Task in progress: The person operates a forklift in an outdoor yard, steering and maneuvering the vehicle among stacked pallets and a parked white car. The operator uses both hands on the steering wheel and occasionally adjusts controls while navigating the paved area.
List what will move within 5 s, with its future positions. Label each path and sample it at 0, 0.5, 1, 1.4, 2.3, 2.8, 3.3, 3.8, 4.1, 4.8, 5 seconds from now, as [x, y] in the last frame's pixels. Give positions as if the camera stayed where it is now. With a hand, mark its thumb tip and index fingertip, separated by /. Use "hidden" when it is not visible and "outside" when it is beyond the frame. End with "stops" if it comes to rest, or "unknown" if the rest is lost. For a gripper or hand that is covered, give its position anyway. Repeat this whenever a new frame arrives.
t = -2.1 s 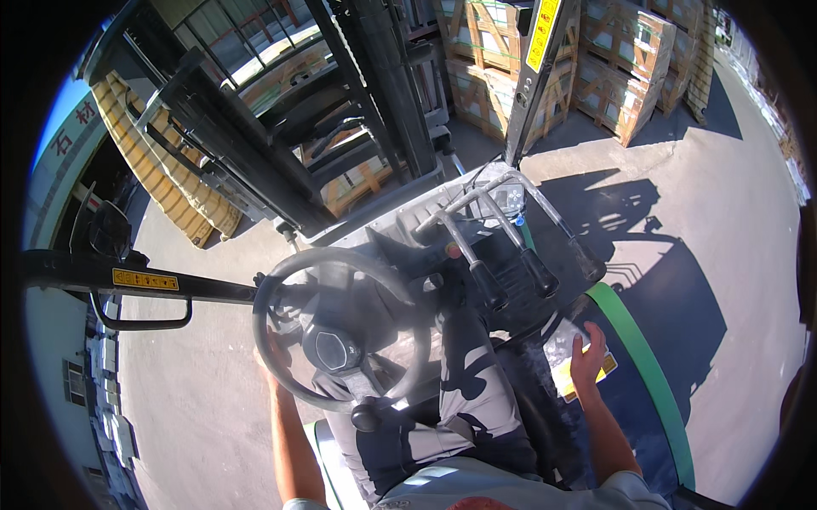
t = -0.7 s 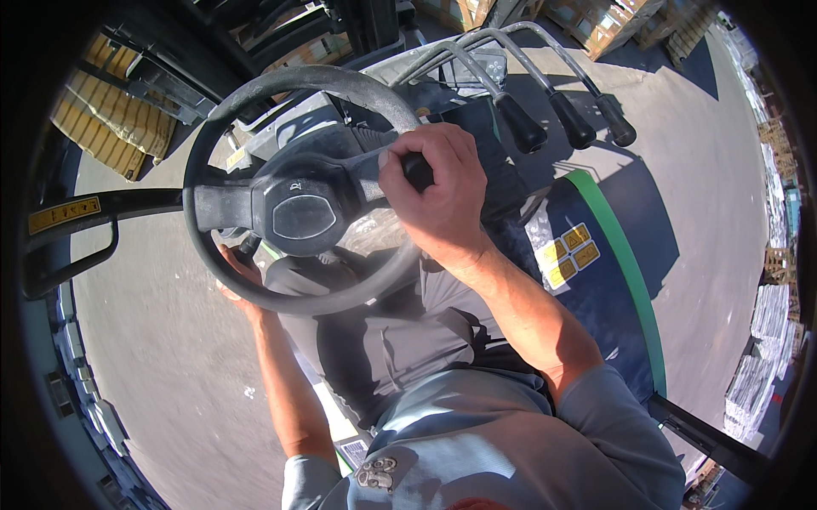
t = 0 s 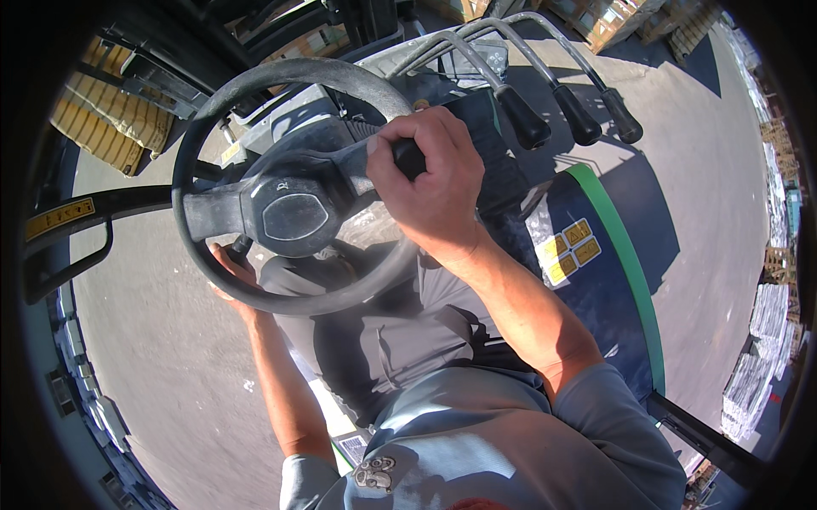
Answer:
small black direction lever: [239, 249] [238, 249] [237, 250] [236, 251] [233, 252] [235, 251] [234, 252] [234, 251] [230, 245] [224, 237] [224, 233]
left hand: [215, 246]/[238, 250] [224, 250]/[233, 253] [232, 256]/[220, 249] [228, 254]/[234, 258] [231, 258]/[217, 249] [210, 248]/[234, 254] [211, 251]/[233, 261] [222, 253]/[224, 253] [212, 242]/[226, 250] [202, 226]/[218, 240] [202, 224]/[217, 237]
right hand: [381, 138]/[390, 138] [267, 79]/[277, 74] [343, 289]/[352, 283] [332, 91]/[348, 86] [380, 203]/[394, 198] [380, 191]/[397, 185] [381, 192]/[397, 185] [380, 195]/[396, 187] [384, 191]/[396, 184] [381, 189]/[395, 184] [378, 193]/[394, 184]

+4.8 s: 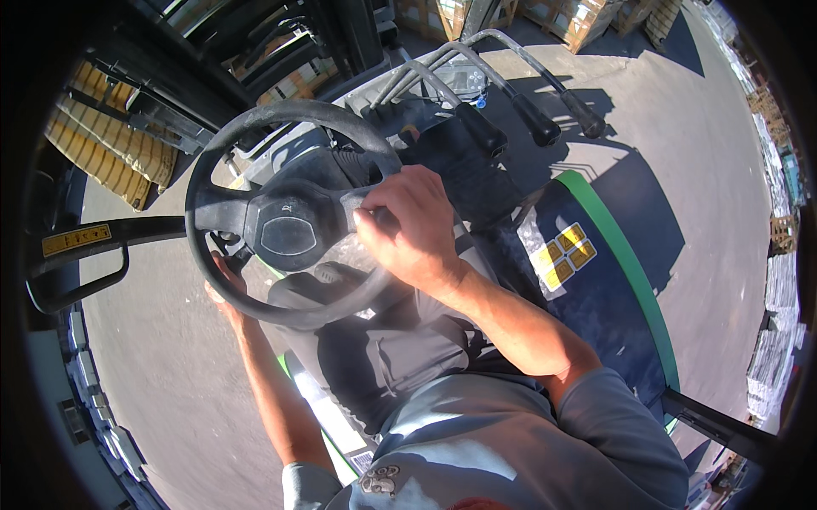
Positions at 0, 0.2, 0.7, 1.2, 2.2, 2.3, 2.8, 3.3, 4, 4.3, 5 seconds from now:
hydraulic lift lever with black grip: [481, 129] [481, 129] [481, 129] [481, 129] [481, 129] [473, 126] [462, 123] [465, 119] [442, 64] [454, 68] [489, 113]
left hand: [214, 252]/[230, 264] [214, 251]/[228, 262] [207, 237]/[219, 250] [205, 240]/[219, 251] [191, 250]/[213, 263] [194, 246]/[215, 259] [202, 220]/[220, 239] [204, 224]/[222, 243] [207, 218]/[223, 237] [205, 220]/[221, 240] [205, 260]/[220, 278]
right hand: [364, 211]/[374, 205] [362, 214]/[372, 206] [339, 304]/[345, 302] [322, 324]/[326, 317] [460, 164]/[477, 143] [447, 158]/[464, 132] [424, 162]/[443, 144] [422, 160]/[443, 140] [389, 84]/[406, 59] [398, 89]/[420, 65] [455, 141]/[472, 114]

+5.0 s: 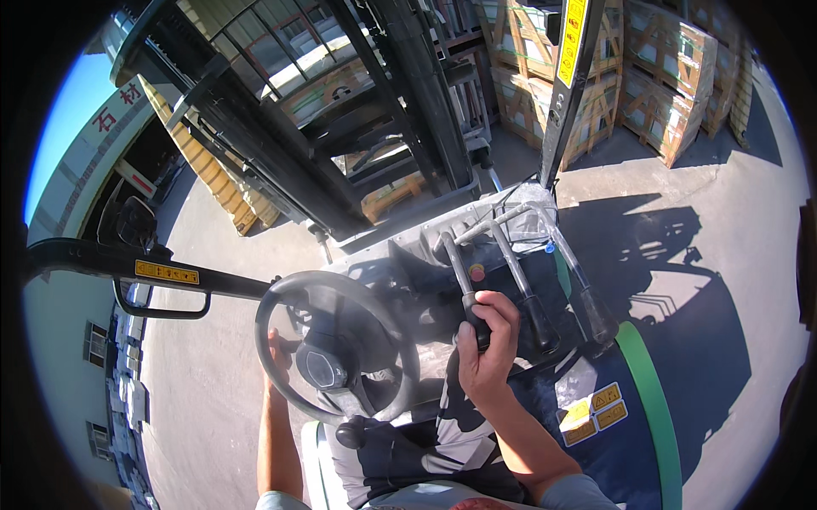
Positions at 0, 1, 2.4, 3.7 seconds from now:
hydraulic lift lever with black grip: [476, 321] [426, 355] hidden hidden
left hand: [273, 332]/[282, 348] [302, 322]/[311, 324] [352, 478]/[335, 474] [347, 481]/[325, 476]
right hand: [463, 326]/[477, 307] [391, 391]/[390, 378] unknown

